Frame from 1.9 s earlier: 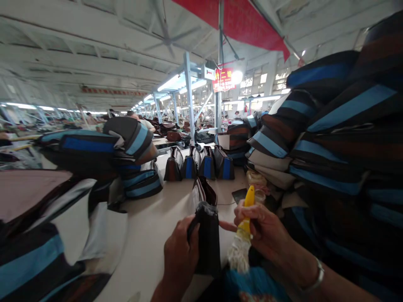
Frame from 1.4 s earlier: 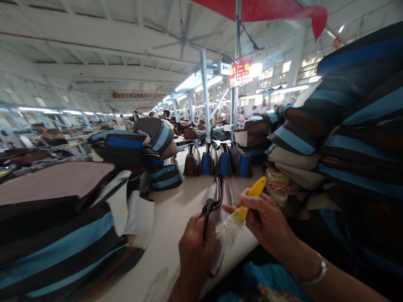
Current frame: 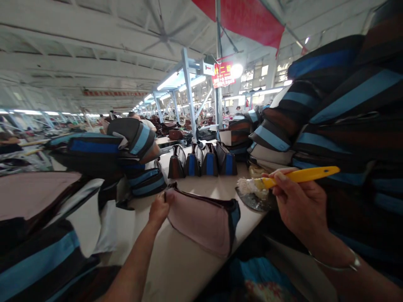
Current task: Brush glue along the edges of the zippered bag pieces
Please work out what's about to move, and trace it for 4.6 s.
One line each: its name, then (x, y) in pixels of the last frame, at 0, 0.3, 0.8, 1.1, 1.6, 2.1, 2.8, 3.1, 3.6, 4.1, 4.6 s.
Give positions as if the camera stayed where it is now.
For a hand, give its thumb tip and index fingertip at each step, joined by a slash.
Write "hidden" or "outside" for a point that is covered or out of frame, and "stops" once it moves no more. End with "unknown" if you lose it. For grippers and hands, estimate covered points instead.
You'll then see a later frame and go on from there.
yellow-handled glue brush: (286, 178) (284, 187) (277, 193) (239, 202) (251, 191) (260, 200) (246, 192) (240, 200) (256, 223) (224, 239) (217, 184)
black bag piece with pink side: (201, 220) (206, 225) (207, 219) (208, 224) (211, 222) (213, 225) (210, 226) (212, 227) (218, 247) (204, 228) (215, 246)
left hand: (177, 191)/(173, 191) (191, 219)/(184, 208) (221, 225)/(222, 220) (219, 228)/(220, 226) (219, 232)/(222, 228) (219, 235)/(221, 228) (228, 242)/(233, 230) (229, 242)/(233, 230) (202, 231)/(203, 222) (201, 252)/(194, 231) (198, 254)/(202, 234)
right hand: (278, 175)/(277, 177) (276, 183)/(276, 185) (263, 194)/(261, 197) (233, 202)/(232, 205) (240, 196)/(241, 200) (245, 203)/(244, 206) (234, 203)/(239, 209) (231, 210)/(237, 217) (253, 203)/(255, 211) (224, 220)/(224, 230) (212, 185)/(213, 191)

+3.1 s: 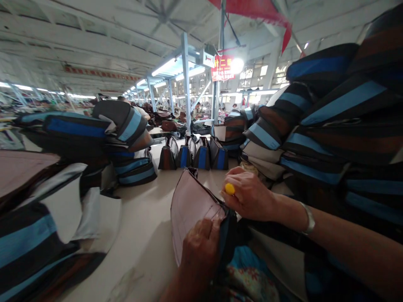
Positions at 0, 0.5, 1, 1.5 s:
yellow-handled glue brush: (230, 190) (242, 211) (211, 224) (208, 174)
black bag piece with pink side: (200, 214) (205, 231) (193, 213) (202, 230)
left hand: (214, 229)/(220, 219) (190, 219)/(191, 210) (187, 238)/(182, 218) (184, 240)/(190, 221)
right hand: (220, 199)/(225, 205) (241, 192)/(243, 201) (212, 207)/(212, 217) (203, 173)/(204, 180)

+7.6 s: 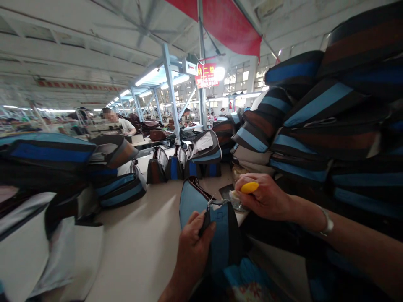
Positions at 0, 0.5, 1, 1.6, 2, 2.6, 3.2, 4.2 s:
yellow-handled glue brush: (244, 190) (259, 190) (239, 202) (242, 199) (240, 186) (204, 235) (207, 195) (246, 197)
black bag piece with light blue stripe and side: (209, 222) (209, 227) (212, 229) (209, 223) (206, 224) (195, 245) (200, 255) hidden
left hand: (215, 224)/(216, 215) (215, 225)/(217, 220) (220, 228)/(223, 227) (222, 233)/(227, 226) (212, 237)/(217, 227) (183, 263)/(179, 238) (184, 245)/(192, 237) unknown
right hand: (236, 193)/(239, 196) (247, 194)/(246, 196) (234, 203)/(234, 206) (233, 203)/(238, 209) (233, 189)/(236, 194) (206, 217)/(205, 227) (194, 200)/(194, 206) (244, 194)/(240, 193)

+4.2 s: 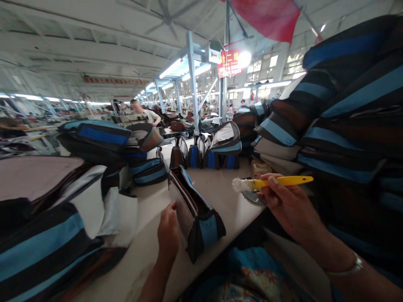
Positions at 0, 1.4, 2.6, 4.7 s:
yellow-handled glue brush: (272, 182) (258, 196) (256, 198) hidden
black bag piece with light blue stripe and side: hidden (209, 215) (218, 210) (211, 205)
right hand: (271, 179)/(266, 179) (246, 190)/(252, 195) (254, 202)/(258, 203) unknown

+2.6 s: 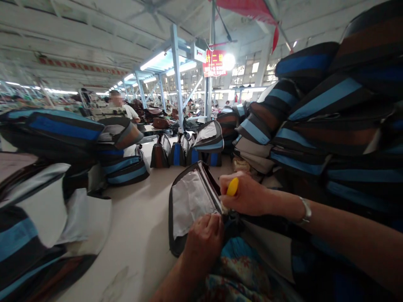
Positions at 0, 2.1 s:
black bag piece with light blue stripe and side: (197, 206) (190, 201)
left hand: (218, 224)/(222, 225) (182, 208)/(178, 196)

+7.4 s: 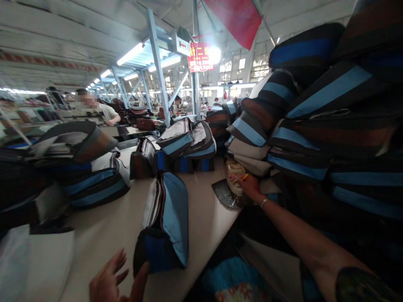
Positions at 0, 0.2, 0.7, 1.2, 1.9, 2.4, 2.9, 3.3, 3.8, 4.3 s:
yellow-handled glue brush: (243, 178) (244, 179) (255, 182) (247, 194) (232, 209) (245, 208) (236, 216) (227, 218) (216, 238) hidden
black bag piece with royal blue and brown stripe: (164, 222) (164, 225) (175, 221) (187, 228) (192, 228) (193, 228) (193, 223) (192, 226) (179, 237) (173, 248)
right hand: (237, 178)/(238, 181) (239, 178)/(241, 181) (250, 179)/(250, 183) (244, 193)/(243, 193) (223, 210)/(225, 217) (228, 210)/(230, 216) (224, 218)/(229, 225) (219, 227)/(221, 232) (219, 218)/(219, 227) unknown

